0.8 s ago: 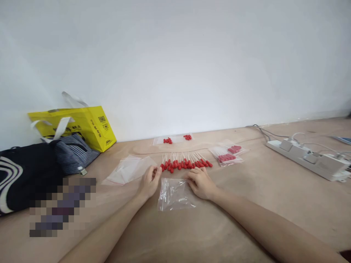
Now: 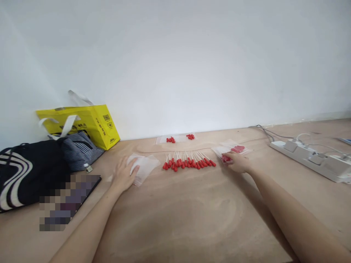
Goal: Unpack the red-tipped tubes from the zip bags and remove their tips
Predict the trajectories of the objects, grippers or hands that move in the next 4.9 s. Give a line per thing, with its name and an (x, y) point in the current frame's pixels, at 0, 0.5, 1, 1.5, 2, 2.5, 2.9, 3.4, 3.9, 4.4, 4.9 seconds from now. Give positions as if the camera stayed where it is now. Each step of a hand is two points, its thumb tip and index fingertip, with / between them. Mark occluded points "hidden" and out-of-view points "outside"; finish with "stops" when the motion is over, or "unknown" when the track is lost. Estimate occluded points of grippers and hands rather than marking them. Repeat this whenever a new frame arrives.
clear zip bag: (225, 153) (224, 151) (178, 188) (168, 200) stops
left hand: (136, 169)/(137, 162) (143, 169)/(139, 165) (160, 171)/(165, 165) (172, 187)/(176, 181) (180, 187)/(186, 188) (179, 187)/(182, 189) (179, 187)/(183, 186) (180, 187)/(184, 185) (180, 187)/(184, 185) (180, 187)/(184, 186) (180, 187)/(184, 193)
right hand: (231, 165)/(223, 156) (233, 153)/(227, 152) (193, 165)/(194, 171) (185, 188)/(182, 183) (185, 190)/(183, 178) (184, 191)/(182, 181) (185, 192)/(181, 180) (186, 193)/(181, 181) (185, 193)/(181, 181) (185, 194)/(181, 181) (185, 192)/(185, 179)

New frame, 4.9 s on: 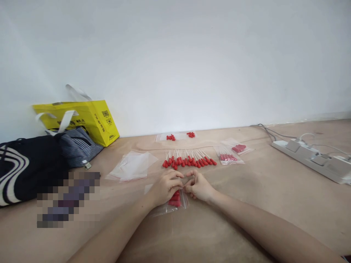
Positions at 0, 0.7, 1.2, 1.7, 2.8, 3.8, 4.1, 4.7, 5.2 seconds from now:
clear zip bag: (167, 200) (166, 201) (166, 201) (167, 196) (174, 187) stops
bunch of red-tipped tubes: hidden hidden hidden hidden (178, 186) (195, 183) (195, 184) (213, 149) (199, 156)
right hand: (185, 190)/(184, 178) (184, 191)/(185, 195) (184, 191)/(181, 191) (186, 193)/(187, 195) (182, 197)/(180, 184) (200, 190)/(198, 185) (199, 191)/(195, 186) (213, 153)/(210, 152) (197, 158)/(199, 154)

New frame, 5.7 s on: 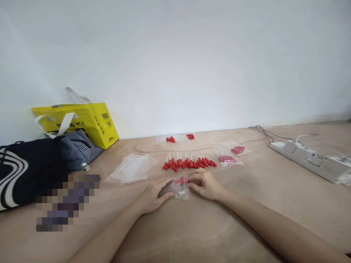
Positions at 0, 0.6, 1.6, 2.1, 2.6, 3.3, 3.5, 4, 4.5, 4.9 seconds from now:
clear zip bag: (176, 188) (178, 188) (174, 188) (170, 190) (136, 168) (131, 168) (129, 171) stops
clear zip bag: (227, 156) (227, 156) (227, 156) (227, 156) (225, 157) (224, 154) (222, 154) (188, 182) (172, 193) (176, 192)
bunch of red-tipped tubes: (178, 182) (183, 187) (199, 156) (194, 159) (195, 161) hidden hidden hidden hidden hidden
left hand: (172, 194)/(174, 179) (172, 195)/(177, 184) (167, 186)/(173, 181) (165, 188)/(161, 179) (129, 167)/(125, 164) (147, 176)/(145, 167) (150, 175)/(149, 166) (161, 177)/(164, 166) (164, 186)/(166, 176) (181, 186)/(185, 179)
right hand: (191, 185)/(187, 183) (184, 193)/(185, 189) (201, 157)/(197, 156) (195, 159)/(194, 160) (231, 166)/(222, 159) (225, 161)/(229, 156) (228, 157)/(230, 152) (201, 174)/(195, 167) (187, 178)/(188, 175) (189, 188)/(188, 185)

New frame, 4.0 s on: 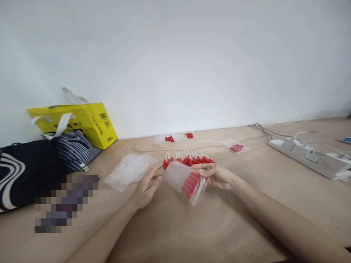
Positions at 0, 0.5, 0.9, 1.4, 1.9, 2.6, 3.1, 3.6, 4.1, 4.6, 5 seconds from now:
clear zip bag: (185, 181) (170, 193) (174, 191) (176, 193) (177, 191) (178, 191) (174, 193) (172, 196) (171, 200) (178, 194) (180, 192)
left hand: (160, 177)/(162, 165) (163, 185)/(165, 175) (180, 185)/(184, 178) (183, 179)/(187, 183) (184, 180)/(186, 181) (187, 179)/(187, 182) (180, 177)/(182, 183) (182, 179)/(182, 185) (181, 180)/(183, 187) (174, 205)/(179, 181) (176, 202)/(181, 181)
right hand: (200, 173)/(193, 166) (186, 177)/(187, 174) (188, 187)/(187, 183) (189, 185)/(187, 186) (190, 182)/(188, 184) unknown

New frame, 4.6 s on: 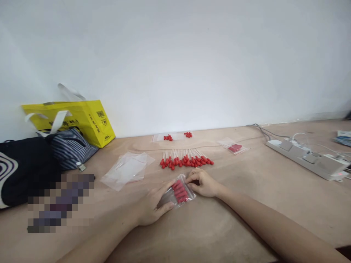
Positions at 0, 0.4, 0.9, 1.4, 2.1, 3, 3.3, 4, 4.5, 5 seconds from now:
bunch of red-tipped tubes: hidden hidden (180, 190) (187, 184) (202, 172) (212, 154) (211, 155) (209, 157) (216, 157) (218, 157)
left hand: (171, 205)/(177, 181) (174, 202)/(179, 181) (173, 199)/(177, 183) (172, 196)/(175, 185) (168, 193)/(171, 183) stops
right hand: (189, 185)/(185, 186) (184, 187)/(182, 182) (189, 203)/(188, 188) (191, 189)/(192, 186) (205, 176)/(200, 171) (211, 156)/(211, 152) (210, 158)/(211, 155) (205, 157)/(205, 158) (215, 154)/(214, 154) (185, 192)/(181, 184)

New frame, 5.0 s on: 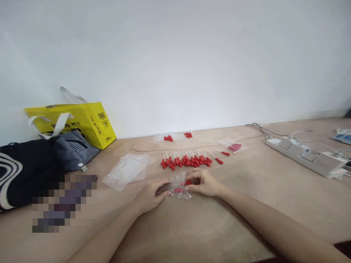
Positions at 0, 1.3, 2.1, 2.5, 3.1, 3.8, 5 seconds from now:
clear zip bag: (175, 188) (173, 189) (159, 176) (147, 172) (132, 167) (129, 169) (129, 168)
bunch of red-tipped tubes: (180, 187) (212, 149) (211, 156) (211, 156) (212, 153) (209, 154) (205, 157)
left hand: (170, 193)/(173, 183) (165, 188)/(166, 180) (153, 173)/(151, 176) unknown
right hand: (186, 191)/(182, 183) (214, 151)/(211, 149) (207, 156)/(208, 153) (220, 152)/(218, 149) (221, 151)/(220, 149) (211, 156)/(212, 157) (205, 154)/(210, 161)

